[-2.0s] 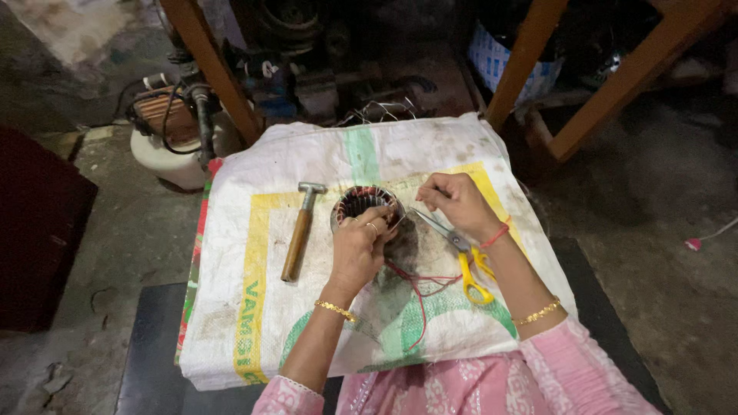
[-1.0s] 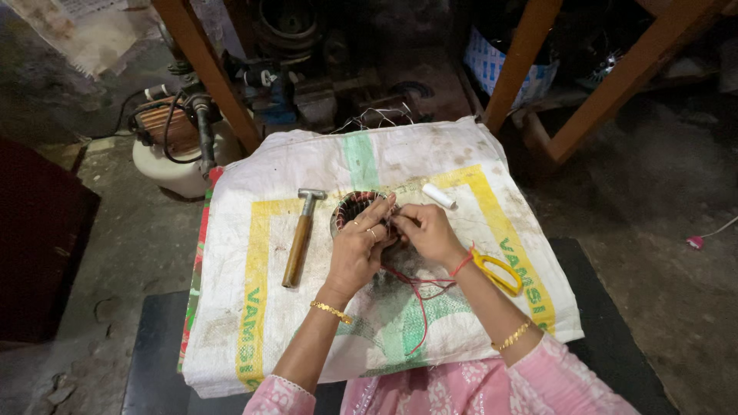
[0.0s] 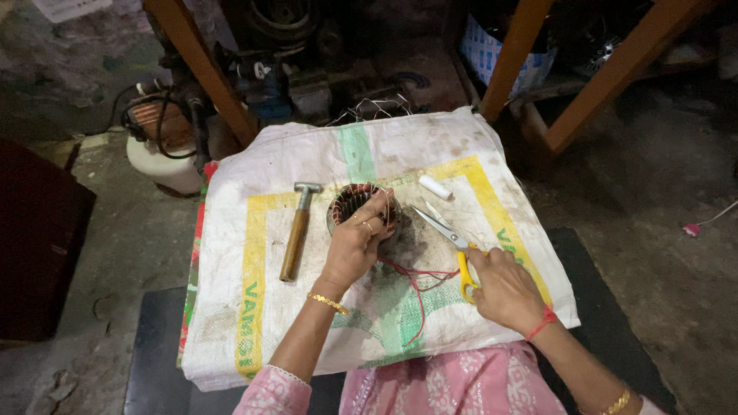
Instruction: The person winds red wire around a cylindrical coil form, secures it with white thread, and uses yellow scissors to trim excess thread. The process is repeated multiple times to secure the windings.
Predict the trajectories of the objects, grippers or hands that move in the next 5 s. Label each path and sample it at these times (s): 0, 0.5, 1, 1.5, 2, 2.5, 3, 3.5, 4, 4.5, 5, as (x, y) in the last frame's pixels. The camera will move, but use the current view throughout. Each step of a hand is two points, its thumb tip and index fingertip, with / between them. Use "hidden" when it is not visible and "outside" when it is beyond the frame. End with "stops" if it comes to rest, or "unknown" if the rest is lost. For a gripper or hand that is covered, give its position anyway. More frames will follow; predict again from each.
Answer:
yellow-handled scissors: (460, 243) (482, 264) (457, 260) (456, 265) (446, 261) (429, 261) (418, 251) (413, 248) (402, 235) (404, 227) (429, 224)
right hand: (479, 289)/(471, 249) (518, 291)/(496, 275) (508, 290)/(483, 295) (506, 297)/(488, 298) (490, 285)/(453, 272) (467, 291)/(440, 284) (447, 294)/(446, 291) (439, 289)/(428, 279) (428, 272)/(420, 266) (423, 258)/(415, 254) (450, 258)/(448, 256)

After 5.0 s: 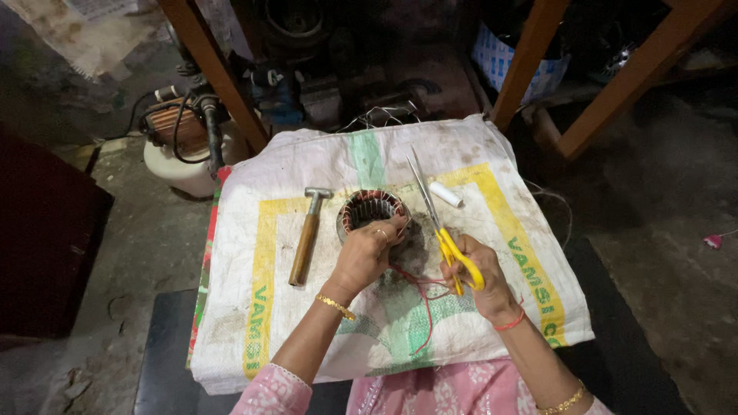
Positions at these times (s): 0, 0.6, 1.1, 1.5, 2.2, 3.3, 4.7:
yellow-handled scissors: (439, 231) (426, 223) (425, 223) (456, 216) (478, 235) (489, 250) (489, 250)
white thread spool: (445, 195) (445, 195) (445, 195) (445, 195) (445, 195) (445, 194) (473, 176)
right hand: (460, 266)/(458, 263) (438, 253)/(437, 256) (439, 251)/(436, 257) (478, 216)/(460, 236) (525, 241)/(477, 271) (459, 208)/(468, 195) (434, 222)/(434, 227)

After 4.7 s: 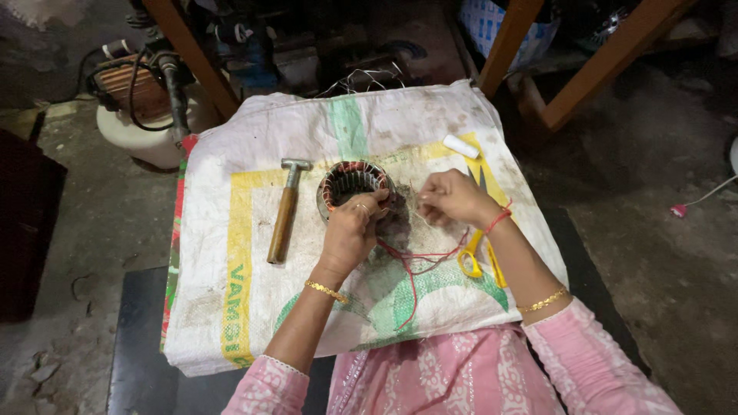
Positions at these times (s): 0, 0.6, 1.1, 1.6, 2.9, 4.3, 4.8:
white binding thread: (417, 214) hidden hidden (394, 206) (399, 210) (390, 203) (389, 197)
left hand: (376, 214)/(374, 213) (378, 214)/(376, 211) (379, 212)/(377, 211) (377, 216)/(376, 214) (376, 214)/(379, 212) (381, 214)/(386, 207) (380, 214)/(385, 196)
right hand: (422, 197)/(422, 203) (463, 238)/(460, 234) (449, 250)/(450, 246) (399, 221)/(399, 215) (409, 223)/(410, 222) (398, 199)/(401, 199) (397, 198)/(398, 200)

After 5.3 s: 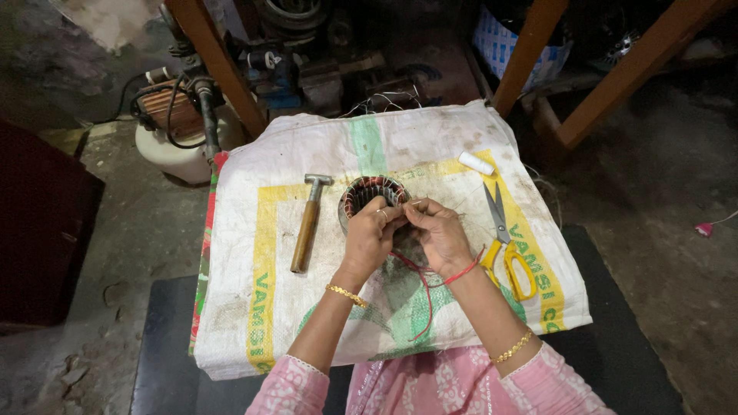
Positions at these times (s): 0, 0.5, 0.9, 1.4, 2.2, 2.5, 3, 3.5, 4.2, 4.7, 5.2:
white binding thread: (406, 206) (406, 205) (408, 206) (420, 216) (409, 216) (409, 215) (405, 210) (401, 212) (404, 213) (401, 209) (404, 207)
left hand: (398, 221)/(406, 207) (398, 221)/(403, 211) (399, 220)/(403, 215) (398, 222)/(400, 216) (401, 220)/(399, 217) (401, 221)/(399, 217) (398, 220)/(402, 197) (394, 221)/(399, 211) (395, 223)/(391, 222) (395, 224)/(396, 220) (397, 225)/(398, 220)
right hand: (411, 210)/(408, 209) (409, 212)/(408, 210) (417, 208)/(412, 206) (449, 194)/(449, 185) (411, 211)/(414, 211) (412, 211)/(415, 209) (411, 209)/(416, 208) (406, 213)/(407, 217) (415, 200)/(415, 210) (412, 202)/(417, 207) (412, 197)/(418, 203)

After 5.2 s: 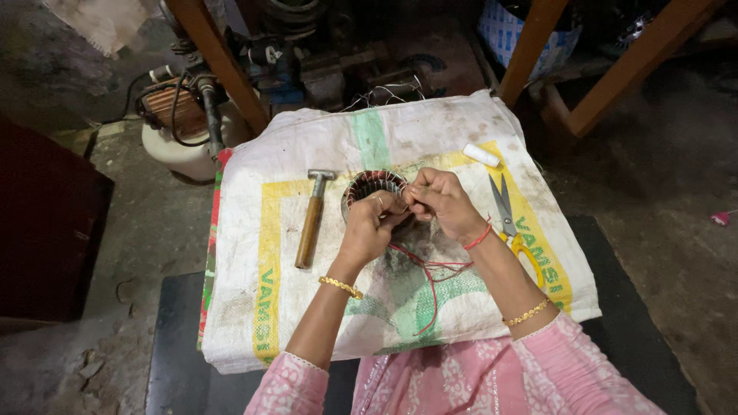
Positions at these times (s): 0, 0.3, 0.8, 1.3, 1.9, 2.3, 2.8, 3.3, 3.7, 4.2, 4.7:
white binding thread: (406, 198) (406, 197) (404, 199) (403, 199) (407, 203) (404, 211) (403, 214) (407, 213) (412, 215) (411, 213) (403, 212)
right hand: (414, 188)/(420, 194) (413, 185)/(420, 193) (411, 186)/(418, 194) (413, 187)/(421, 195) (415, 193)/(418, 200) (411, 205)/(413, 202) (407, 221)/(410, 217) (414, 200)/(409, 214) (421, 188)/(409, 222) (426, 221)/(416, 218) (407, 216)/(408, 211)

